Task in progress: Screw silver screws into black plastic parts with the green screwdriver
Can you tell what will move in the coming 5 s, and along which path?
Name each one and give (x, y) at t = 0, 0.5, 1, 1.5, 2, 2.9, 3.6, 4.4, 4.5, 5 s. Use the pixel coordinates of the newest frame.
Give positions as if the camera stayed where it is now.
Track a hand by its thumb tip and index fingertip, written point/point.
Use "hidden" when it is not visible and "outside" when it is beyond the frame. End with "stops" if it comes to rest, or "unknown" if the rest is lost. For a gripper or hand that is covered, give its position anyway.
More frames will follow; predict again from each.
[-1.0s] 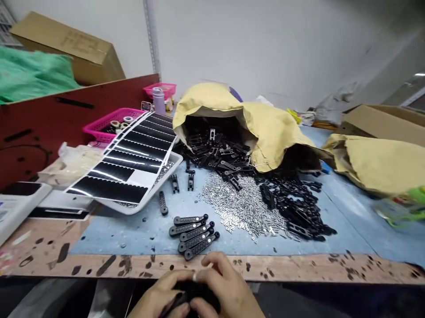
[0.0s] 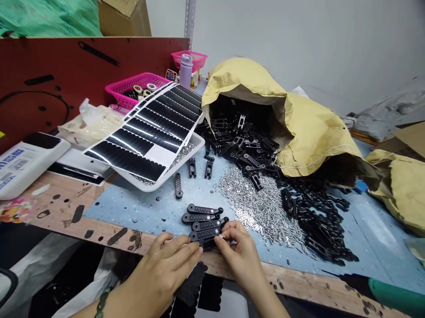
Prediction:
black plastic arm with ball end 2: (205, 234) (205, 234) (205, 235) (209, 233) (195, 227) stops
black plastic arm with ball end 3: (209, 224) (209, 224) (205, 225) (208, 226) (205, 226) hidden (200, 238) (203, 232) stops
small piece of black sticker sheet: (191, 283) (191, 272) (182, 268) (186, 259) (182, 254) (185, 240) (177, 246) (177, 238) (177, 238) (181, 236)
left hand: (186, 263)/(207, 253) (180, 267)/(209, 248) (167, 263)/(197, 240) (174, 258)/(203, 236) (174, 245)/(199, 226) (173, 236)/(193, 208) (170, 241)/(193, 218) (174, 233)/(195, 211) (172, 233)/(194, 212) (184, 233)/(199, 208)
right hand: (218, 236)/(220, 246) (216, 242)/(224, 226) (214, 229)/(210, 232) (211, 235)/(216, 220) (216, 221)/(212, 223) (199, 236)/(193, 229) (202, 216)/(202, 215) (207, 204)/(204, 209) stops

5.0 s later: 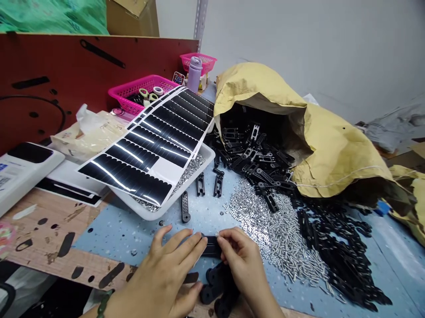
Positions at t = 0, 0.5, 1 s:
left hand: (194, 272)/(211, 240) (172, 288)/(196, 265) (155, 232)/(173, 208)
right hand: (220, 235)/(216, 241) (173, 300)/(169, 306) (176, 199)/(179, 199)

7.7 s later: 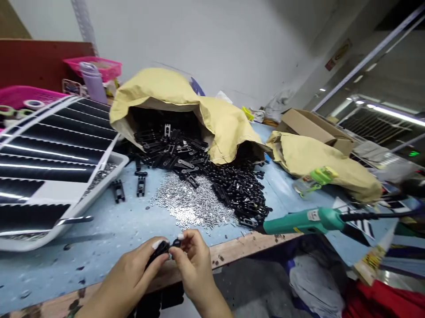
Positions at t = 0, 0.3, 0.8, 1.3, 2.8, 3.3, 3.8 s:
black plastic arm with ball end 6: (161, 252) (172, 253) (155, 249) (219, 240) (159, 239) (155, 247) (146, 247)
black plastic arm with ball end 7: (141, 184) (141, 184) (141, 184) (141, 184) (141, 184) (141, 184) (138, 205)
left hand: (166, 254)/(169, 249) (179, 258)/(180, 259) (166, 252)/(166, 251) (223, 241)/(218, 247) (158, 242)/(166, 240) (150, 250)/(162, 241) (136, 193)/(143, 192)
right hand: (173, 248)/(178, 241) (186, 253)/(191, 245) (228, 224)/(243, 212) (232, 194)/(240, 190) (171, 245)/(160, 244) (150, 200)/(152, 196) (167, 192)/(161, 192)

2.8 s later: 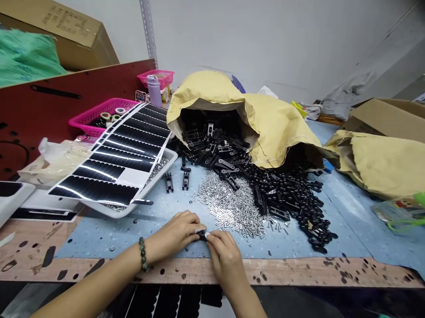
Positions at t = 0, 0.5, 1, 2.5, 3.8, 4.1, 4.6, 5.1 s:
black plastic arm with ball end 6: (201, 234) (197, 240) (189, 239) stops
black plastic arm with ball end 7: (186, 178) (186, 178) (183, 197) (192, 211) (187, 200) (192, 203) (194, 211) (195, 214)
left hand: (201, 237)/(207, 237) (193, 243)/(204, 237) (185, 187)/(189, 186) (199, 212)/(199, 211) (188, 198)/(194, 194) (193, 202)/(200, 200) (192, 206)/(199, 209) (192, 208)/(201, 208)
right hand: (212, 243)/(202, 239) (195, 195)/(196, 191) (210, 190)/(204, 188) (205, 209)/(200, 207) (211, 205)/(205, 204) (212, 210)/(205, 204) (204, 215)/(196, 210) (205, 216)/(200, 215)

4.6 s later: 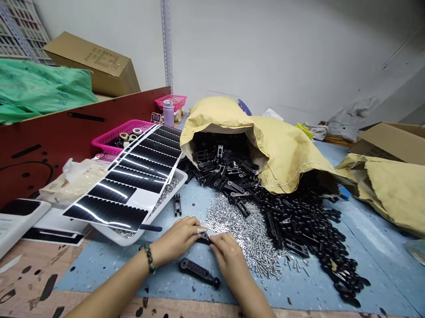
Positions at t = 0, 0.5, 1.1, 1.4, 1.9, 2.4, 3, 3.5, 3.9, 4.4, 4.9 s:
black plastic arm with ball end 7: (203, 238) (203, 242) (201, 245) (201, 244) (199, 260) stops
black plastic arm with ball end 8: (177, 205) (177, 205) (177, 205) (177, 205) (179, 200) (211, 232) (217, 211) (222, 219) (229, 221) (204, 214) (210, 239)
left hand: (202, 233)/(209, 237) (202, 234)/(211, 235) (202, 237)/(211, 237) (201, 236)/(209, 236) (187, 249)/(197, 251) (209, 236)/(214, 231) (223, 214)/(223, 213) (231, 224)/(228, 220) (231, 223)/(231, 226) (204, 214)/(204, 220) (210, 235)/(217, 239)
right hand: (214, 244)/(206, 238) (215, 245)/(209, 244) (213, 250)/(208, 250) (213, 249)/(209, 249) (184, 206)/(182, 198) (256, 197)/(252, 190) (268, 194)/(262, 188) (232, 211)/(235, 215) (235, 211)/(236, 217) (212, 239)/(213, 238) (219, 248)/(212, 245)

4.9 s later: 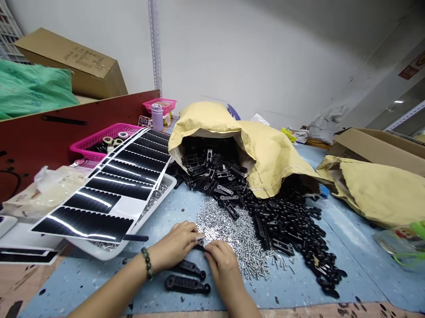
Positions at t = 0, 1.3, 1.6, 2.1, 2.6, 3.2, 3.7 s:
black plastic arm with ball end 8: (199, 246) (197, 255) stops
black plastic arm with ball end 9: hidden (208, 209) (211, 215) (195, 219) (200, 245) (192, 251) hidden
left hand: (200, 242)/(206, 245) (213, 210)/(213, 213) (218, 219)/(215, 218) (197, 219)/(195, 223) (200, 241)/(205, 246) (195, 248)/(201, 240) (236, 199)/(241, 193)
right hand: (208, 254)/(201, 251) (243, 202)/(239, 198) (222, 217)/(215, 217) (207, 247)/(207, 248) (211, 254)/(204, 251) (242, 202)/(243, 194) (256, 205)/(254, 199)

